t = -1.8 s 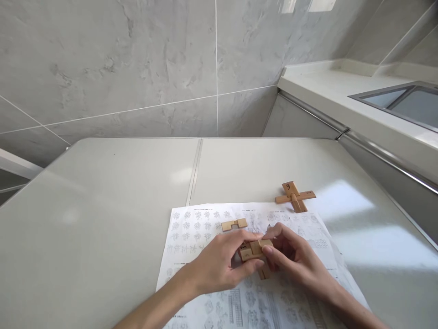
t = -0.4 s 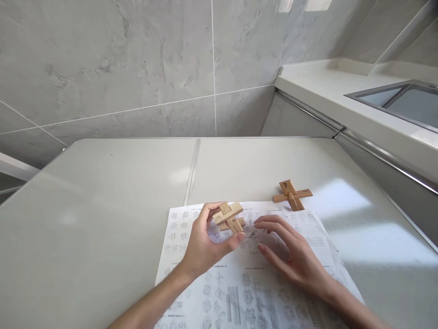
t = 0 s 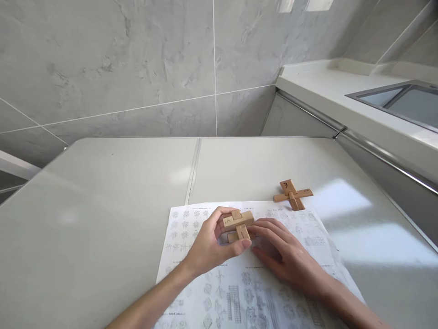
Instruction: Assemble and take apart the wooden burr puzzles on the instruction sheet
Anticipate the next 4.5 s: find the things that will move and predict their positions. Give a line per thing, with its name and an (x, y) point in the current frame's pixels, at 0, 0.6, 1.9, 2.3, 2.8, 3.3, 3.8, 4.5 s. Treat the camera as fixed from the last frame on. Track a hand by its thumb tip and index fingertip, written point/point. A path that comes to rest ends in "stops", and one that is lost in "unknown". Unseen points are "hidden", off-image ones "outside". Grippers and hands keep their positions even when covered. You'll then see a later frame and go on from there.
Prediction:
light wooden burr puzzle: (239, 224) (228, 212) (234, 218) (235, 219) (235, 218) (240, 224) stops
light notched wooden block: (234, 236) (250, 234) (268, 239) (271, 233) (273, 232) (278, 236) (272, 237) (268, 236)
left hand: (252, 241)/(241, 218) (241, 223)/(231, 206) (249, 234)/(236, 210) (250, 236)/(237, 211) (250, 235)/(237, 210) (255, 245)/(241, 216) stops
right hand: (258, 247)/(245, 231) (263, 239)/(257, 236) (274, 225)/(268, 241) (275, 220)/(261, 216) (267, 248)/(258, 219) (279, 238)/(254, 217) (268, 249)/(262, 223) (271, 251)/(258, 218)

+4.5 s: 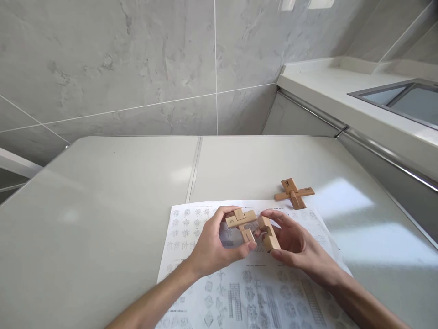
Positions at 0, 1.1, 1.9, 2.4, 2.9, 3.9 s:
light wooden burr puzzle: (242, 222) (248, 232) (255, 242) (257, 241) (255, 243) (314, 224)
light notched wooden block: (269, 234) (269, 241) (264, 247) (262, 248) (259, 247) hidden
left hand: (257, 245)/(244, 215) (263, 264)/(250, 220) (265, 278)/(262, 227) (265, 276)/(262, 227) (263, 272)/(263, 227) (254, 244)/(248, 220)
right hand: (273, 249)/(259, 216) (278, 244)/(261, 229) (269, 248)/(260, 234) (267, 249)/(260, 234) (264, 239)/(268, 260) (320, 229)/(338, 247)

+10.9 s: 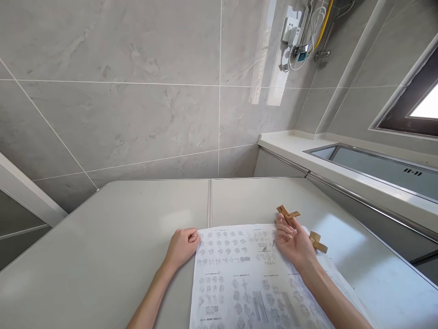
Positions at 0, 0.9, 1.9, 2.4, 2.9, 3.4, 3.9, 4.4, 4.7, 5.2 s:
dark flat notched wooden piece: (288, 217) (241, 252) (239, 253) (240, 254) (243, 251) (242, 233) (239, 242) stops
dark flat slotted wooden piece: (288, 217) (240, 255) (237, 260) (238, 264) (240, 263) (231, 249) (230, 245) (236, 249) (241, 256) (242, 251)
dark flat notched wooden piece: (289, 217) (237, 252) (230, 257) (231, 257) (232, 255) (226, 249) (226, 245) (233, 251) (237, 258) (240, 263)
left hand: (195, 240)/(185, 240) (244, 282)/(227, 222) (246, 284)/(237, 247) (248, 291)/(240, 248) (249, 290)/(238, 246) (233, 253)/(240, 246) (217, 236)/(242, 250) (233, 247)/(248, 248) (244, 263)/(249, 248) (243, 273)/(247, 262)
right hand: (287, 215)/(286, 215) (247, 254)/(261, 269) (243, 251)/(242, 257) (244, 250)/(243, 255) (248, 246)/(247, 252) (252, 236)/(253, 238) (248, 243)/(247, 244) (250, 247)/(246, 231) (242, 273)/(231, 252) (240, 263)/(235, 254)

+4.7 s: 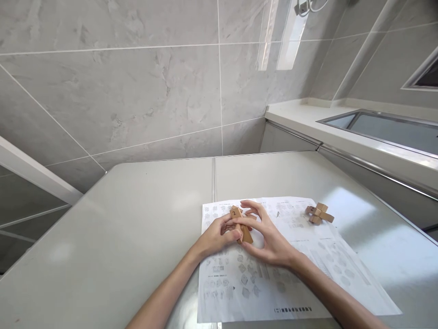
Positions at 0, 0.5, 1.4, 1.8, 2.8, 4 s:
dark flat notched wooden piece: (242, 215) (242, 215) (242, 215) (242, 215) (242, 215) (233, 222)
dark flat slotted wooden piece: (242, 226) (243, 222) (239, 213) (260, 204) (253, 207) (236, 220)
dark flat notched wooden piece: (238, 228) (241, 232) (234, 214) (244, 212) (230, 225) (228, 228)
left hand: (245, 232)/(250, 219) (244, 240)/(248, 231) (260, 235)/(254, 242) (242, 218)/(238, 225) (231, 213)/(228, 223) (244, 232)/(237, 215)
right hand: (243, 240)/(232, 222) (241, 232)/(237, 224) (248, 214)/(247, 215) (257, 204)/(255, 210) (259, 204)/(254, 205) (246, 223)/(239, 223)

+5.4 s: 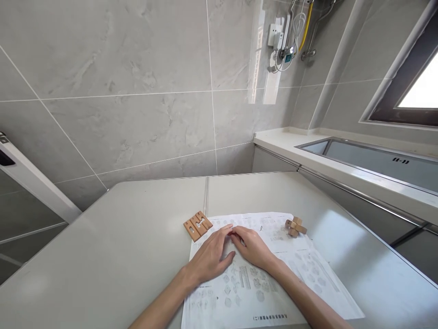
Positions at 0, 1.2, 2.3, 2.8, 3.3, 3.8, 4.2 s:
left hand: (233, 253)/(236, 228) (232, 257)/(239, 232) (233, 256)/(241, 231) (234, 256)/(241, 231) (234, 256)/(241, 233) (235, 259)/(243, 238) (235, 260)/(243, 239)
right hand: (235, 235)/(233, 242) (237, 238)/(235, 244) (237, 239)/(236, 245) (236, 239)/(235, 243) (278, 207)/(269, 216) (290, 210)/(284, 216) (278, 211)/(277, 215)

